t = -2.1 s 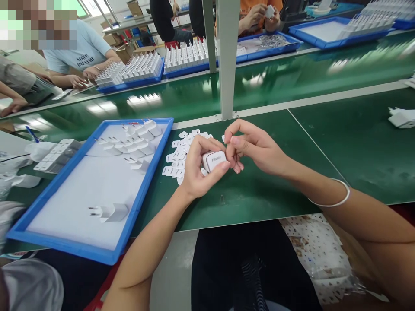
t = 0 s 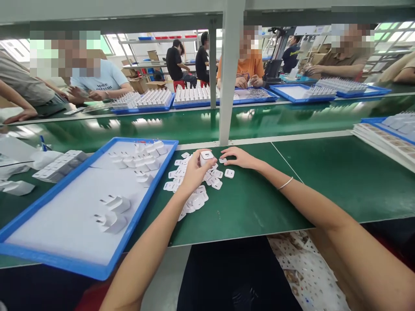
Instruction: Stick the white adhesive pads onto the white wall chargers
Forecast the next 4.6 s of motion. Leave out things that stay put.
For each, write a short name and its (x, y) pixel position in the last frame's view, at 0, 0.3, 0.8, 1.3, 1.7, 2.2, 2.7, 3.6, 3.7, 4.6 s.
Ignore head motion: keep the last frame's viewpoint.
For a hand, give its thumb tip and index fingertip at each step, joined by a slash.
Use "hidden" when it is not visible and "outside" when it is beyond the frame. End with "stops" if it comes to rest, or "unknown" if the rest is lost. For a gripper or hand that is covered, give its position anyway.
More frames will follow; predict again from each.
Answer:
white wall charger: (206, 158) (212, 163) (224, 172) (226, 174) (228, 176) (228, 176) (228, 176) (230, 173) (230, 173) (226, 176)
white adhesive pad: (222, 160) (227, 149) (233, 171) (234, 174) (235, 176) (236, 176) (235, 176) (235, 175) (235, 175) (226, 178)
left hand: (218, 159)/(211, 153) (225, 167)/(217, 156) (234, 181)/(228, 169) (238, 186)/(232, 171) (240, 190)/(234, 173) (241, 191)/(235, 173) (242, 191)/(235, 173) (243, 189)/(234, 173) (243, 188)/(234, 173) (238, 187)/(234, 174)
right hand: (223, 164)/(222, 158) (227, 148)/(226, 152) (235, 165)/(236, 166) (234, 169)/(236, 171) (234, 171)/(239, 173) (235, 172)/(243, 175) (232, 171)/(239, 171) (235, 170)/(241, 174) (235, 171)/(241, 174) (237, 160)/(237, 166)

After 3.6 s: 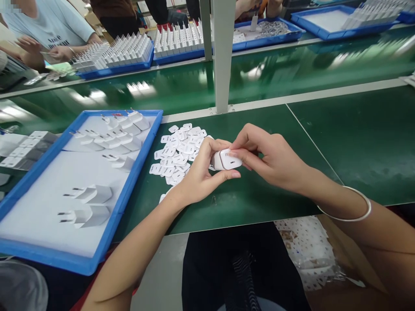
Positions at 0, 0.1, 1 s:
white adhesive pad: (231, 159) (231, 159) (218, 165)
right hand: (231, 153)/(240, 158) (230, 154)/(239, 159) (233, 138)/(233, 147)

